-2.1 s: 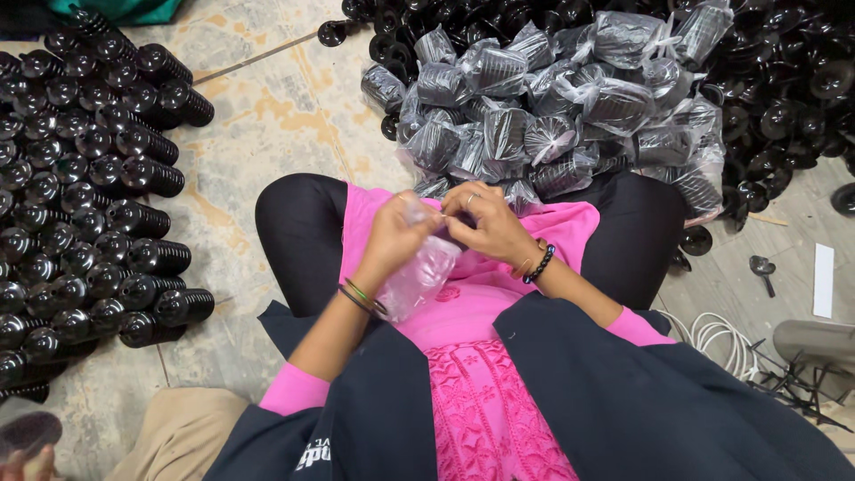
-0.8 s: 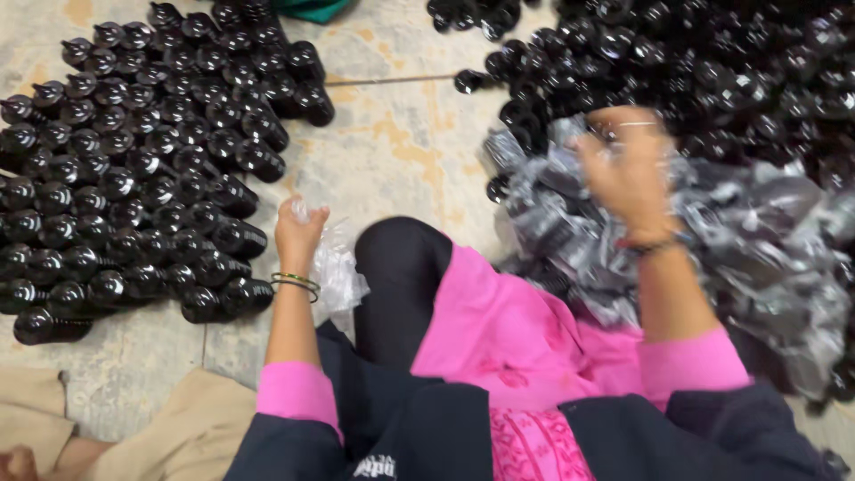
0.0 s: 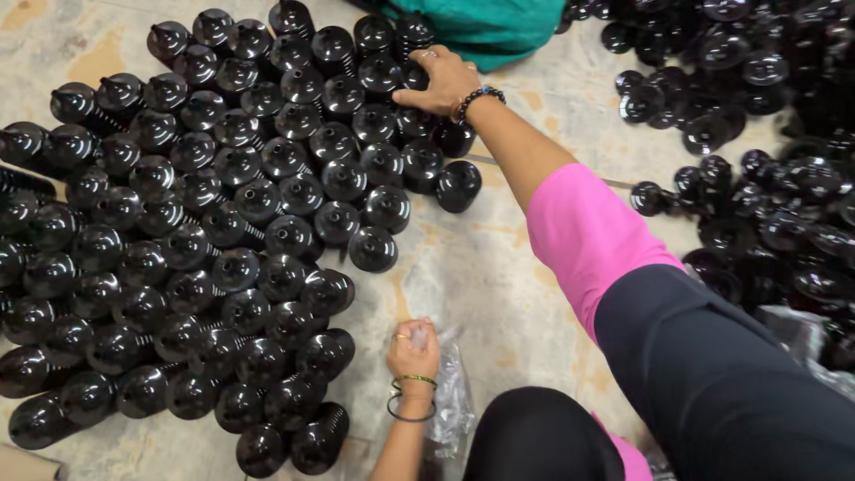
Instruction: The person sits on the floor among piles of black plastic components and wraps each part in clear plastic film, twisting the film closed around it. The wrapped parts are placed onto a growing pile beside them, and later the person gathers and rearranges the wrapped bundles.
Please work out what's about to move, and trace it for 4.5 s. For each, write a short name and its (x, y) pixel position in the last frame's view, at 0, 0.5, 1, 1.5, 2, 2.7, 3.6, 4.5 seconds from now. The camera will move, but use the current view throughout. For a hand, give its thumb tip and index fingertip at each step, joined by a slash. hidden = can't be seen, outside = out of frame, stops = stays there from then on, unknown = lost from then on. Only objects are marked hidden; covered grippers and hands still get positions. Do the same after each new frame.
bunch of clear plastic bags: (449, 394) (446, 386) (399, 362) (451, 367) (461, 323) outside outside (573, 398)
stack of black plastic discs: (454, 136) (454, 136) (454, 136) (582, 289) (578, 344) (603, 359) stops
stack of black plastic discs: (458, 184) (458, 184) (415, 274) (503, 301) (541, 306) stops
stack of black plastic discs: (415, 77) (447, 155) (477, 295) (523, 318) (565, 343) stops
stack of black plastic discs: hidden hidden (437, 239) (525, 262) (552, 260) stops
stack of black plastic discs: hidden (441, 198) (441, 198) (550, 280) (580, 298) stops
clear plastic bag: hidden hidden hidden hidden hidden outside outside (587, 346)
left hand: (427, 319)/(419, 325) (424, 318)/(410, 315) (424, 295)/(388, 252) (504, 318)/(480, 246) (458, 279)/(461, 268) outside outside (564, 321)/(558, 315)
right hand: (390, 101)/(405, 47) (440, 177)/(441, 139) (436, 224)/(441, 185) (515, 263)/(506, 248) (589, 311)/(585, 303) outside outside (605, 320)/(606, 311)

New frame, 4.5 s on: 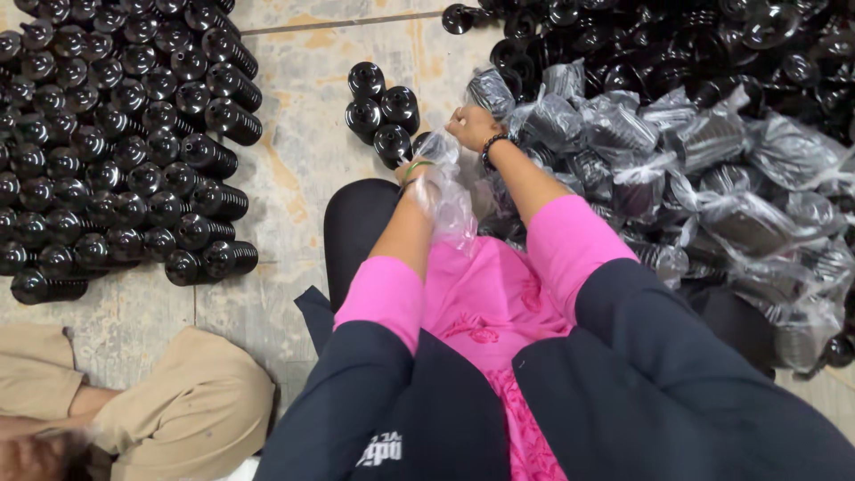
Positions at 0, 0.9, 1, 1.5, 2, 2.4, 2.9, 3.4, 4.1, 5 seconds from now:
bunch of clear plastic bags: (452, 211) (455, 207) (457, 204) (425, 184) (417, 166) (426, 174) (418, 168) (400, 249) (339, 298) (403, 291)
stack of black plastic discs: (429, 148) (437, 149) (439, 151) (449, 162) (453, 161) (459, 167) (456, 151) (506, 198) (489, 293) (511, 319)
clear plastic bag: (438, 158) (439, 159) (441, 158) (448, 166) (455, 160) (459, 169) (456, 156) (501, 157) (493, 264) (510, 294)
clear plastic bag: hidden hidden hidden hidden hidden hidden hidden (341, 224) hidden (294, 352)
left hand: (421, 147)/(421, 147) (411, 144)/(414, 138) (412, 146)/(416, 146) (423, 140)/(428, 143) (430, 132)/(434, 137) (435, 137)/(438, 141) (433, 118)/(434, 124) (449, 150)/(458, 153) (445, 258)/(446, 249) (517, 281)/(503, 276)
right hand: (423, 119)/(433, 117) (437, 121)/(430, 112) (436, 122)/(432, 120) (437, 132)/(448, 147) (442, 146)/(447, 149) (457, 157)/(465, 155) (446, 141)/(452, 143) (545, 119)/(534, 130) (556, 272)/(565, 266) (532, 273)/(527, 258)

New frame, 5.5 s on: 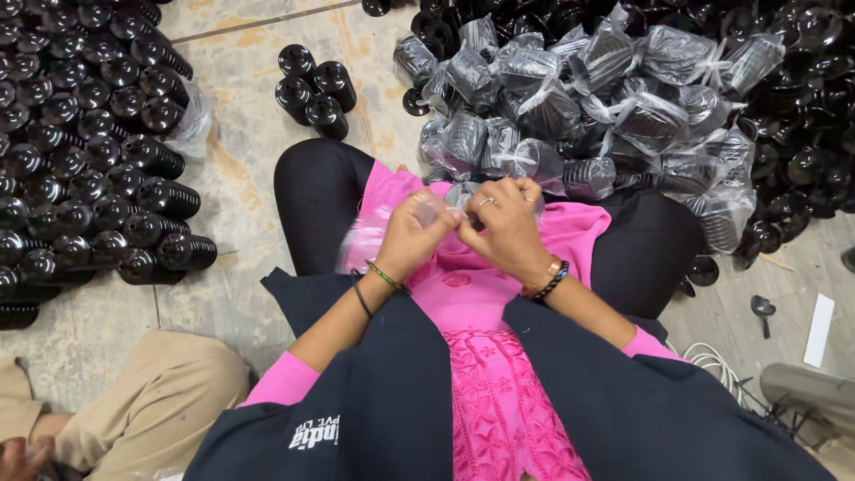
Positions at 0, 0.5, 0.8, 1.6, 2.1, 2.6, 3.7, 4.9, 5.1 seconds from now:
bunch of clear plastic bags: (363, 243) (427, 257) (428, 253) (431, 229) (425, 259) (424, 265) (424, 265) (162, 223) (163, 232)
stack of black plastic discs: (461, 207) (469, 245) (456, 211) (463, 227) (452, 218) (452, 222) (456, 244) (664, 111) hidden
clear plastic bag: (461, 203) (464, 235) (457, 204) (460, 224) (452, 213) (451, 217) (455, 237) (669, 106) hidden
left hand: (456, 216)/(445, 220) (446, 215)/(442, 221) (442, 204)/(442, 211) (447, 218)/(440, 220) (446, 206)/(444, 209) (448, 201)/(449, 197) (450, 222)/(447, 216) (214, 135)/(170, 115) (198, 157)/(181, 150)
right hand: (463, 219)/(477, 217) (460, 226)/(460, 220) (461, 221)/(467, 217) (464, 216)/(471, 213) (457, 214)/(461, 206) (460, 222)/(464, 213) (465, 220)/(464, 218) (732, 101)/(726, 109) (664, 110)/(676, 95)

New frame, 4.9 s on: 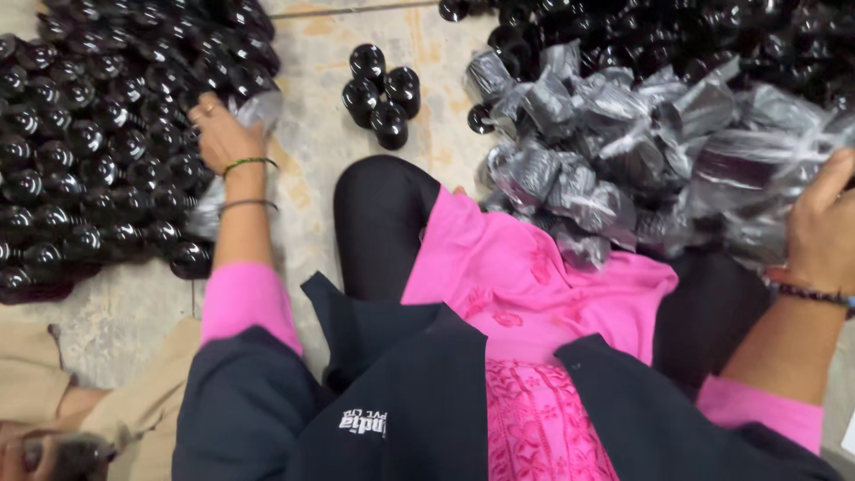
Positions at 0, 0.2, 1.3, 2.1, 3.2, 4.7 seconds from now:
bunch of clear plastic bags: (208, 211) (203, 216) (397, 290) (426, 278) (361, 303) (377, 164)
stack of black plastic discs: (389, 126) (389, 126) (389, 126) (389, 126) (389, 126) (408, 155)
clear plastic bag: (259, 114) (272, 131) (479, 213) (474, 235) (455, 277) (415, 126)
left hand: (270, 126)/(230, 102) (247, 143)/(231, 134) (425, 202)/(436, 201) (461, 205)/(436, 215) (411, 266)/(403, 281) (392, 151)/(398, 150)
right hand: (832, 176)/(818, 182) (754, 174)/(772, 162) (514, 196)/(508, 197) (478, 203)/(472, 193) (479, 258)/(473, 266) (420, 156)/(420, 155)

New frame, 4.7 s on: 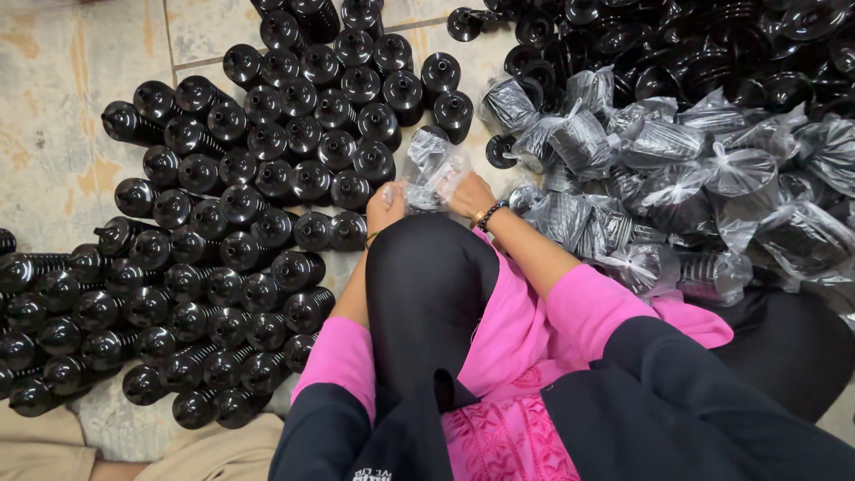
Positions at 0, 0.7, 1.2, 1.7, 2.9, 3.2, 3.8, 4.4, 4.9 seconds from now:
bunch of clear plastic bags: (389, 196) (384, 200) (393, 197) (402, 194) (450, 317) (500, 344) (511, 359) (443, 366) (495, 348)
stack of black plastic discs: (422, 191) (423, 197) (424, 210) (441, 198) (543, 300) (581, 339) (573, 361) (575, 368) (570, 327)
clear plastic bag: (432, 171) (425, 179) (425, 193) (447, 197) (538, 272) (565, 306) (559, 332) (559, 343) (558, 305)
left hand: (404, 182)/(410, 180) (400, 182)/(408, 183) (412, 196)/(411, 201) (427, 175)/(427, 182) (494, 227)/(492, 232) (569, 280)/(562, 288) (552, 319)/(532, 323) (545, 330)/(561, 331) (541, 293)/(534, 296)
right hand: (434, 186)/(434, 183) (432, 179)/(430, 173) (438, 203)/(440, 201) (444, 200)/(447, 180) (592, 277)/(585, 268) (581, 326)/(582, 314) (566, 319)/(563, 312) (576, 320)/(577, 322) (577, 342)/(586, 324)

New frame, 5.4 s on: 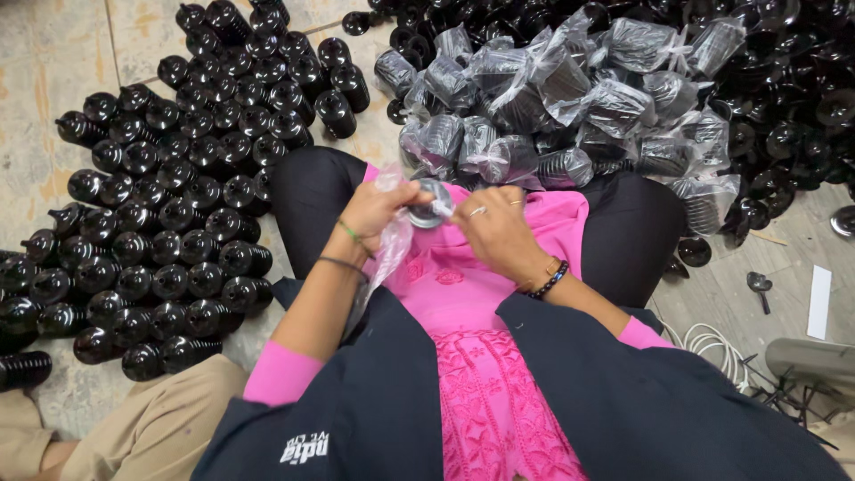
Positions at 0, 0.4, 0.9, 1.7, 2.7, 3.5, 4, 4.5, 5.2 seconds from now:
bunch of clear plastic bags: (389, 247) (358, 258) (402, 240) (355, 249) (349, 253) (338, 213) (353, 219) (363, 226) (338, 268)
stack of black plastic discs: (429, 204) (452, 219) (440, 207) (453, 233) (510, 169) hidden hidden hidden hidden
clear plastic bag: (433, 204) (449, 214) (440, 206) (450, 230) (514, 162) hidden hidden hidden hidden
clear plastic bag: hidden hidden hidden hidden hidden hidden (355, 155) (362, 165) (382, 227)
left hand: (420, 188)/(426, 192) (445, 208)/(440, 209) (434, 204)/(427, 208) (439, 218)/(440, 213) (395, 175)/(398, 179) (290, 142)/(323, 136) (336, 138)/(340, 128) (351, 152)/(354, 153) (348, 211)/(340, 240)
right hand: (455, 220)/(459, 216) (462, 209)/(457, 199) (456, 219)/(458, 206) (456, 215)/(461, 213) (552, 134)/(558, 141) (363, 159)/(351, 147) (371, 149)/(373, 146) (377, 150)/(376, 150) (408, 195)/(404, 203)

